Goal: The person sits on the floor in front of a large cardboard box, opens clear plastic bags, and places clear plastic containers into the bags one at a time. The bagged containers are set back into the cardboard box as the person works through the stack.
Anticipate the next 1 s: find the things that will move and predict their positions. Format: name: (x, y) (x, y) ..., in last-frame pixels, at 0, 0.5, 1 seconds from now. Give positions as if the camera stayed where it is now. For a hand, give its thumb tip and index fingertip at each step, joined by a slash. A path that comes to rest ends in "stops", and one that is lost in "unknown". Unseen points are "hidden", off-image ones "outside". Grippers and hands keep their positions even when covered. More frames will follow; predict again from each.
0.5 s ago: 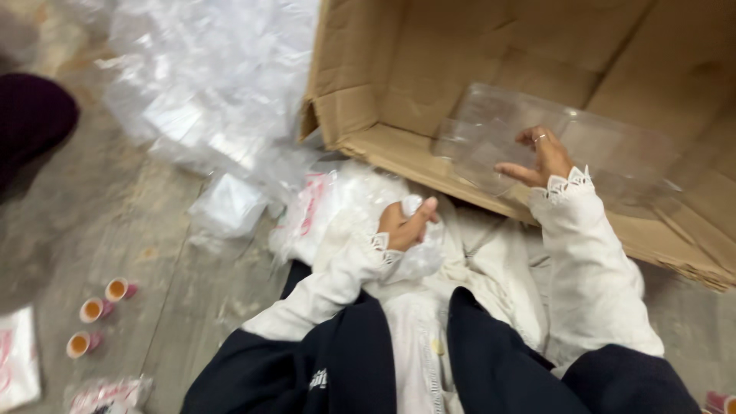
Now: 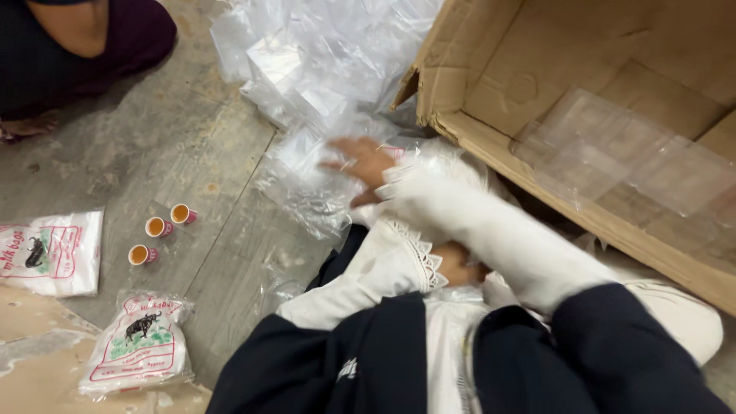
crumpled bunch of clear plastic bags: (462, 296) (442, 257) (413, 212)
clear plastic bag: (324, 193) (425, 186) (534, 222)
left hand: (488, 269)/(477, 276) (458, 235)/(459, 239) (440, 179)/(443, 175)
right hand: (362, 199)/(337, 165) (483, 203)/(470, 188) (565, 241)/(549, 242)

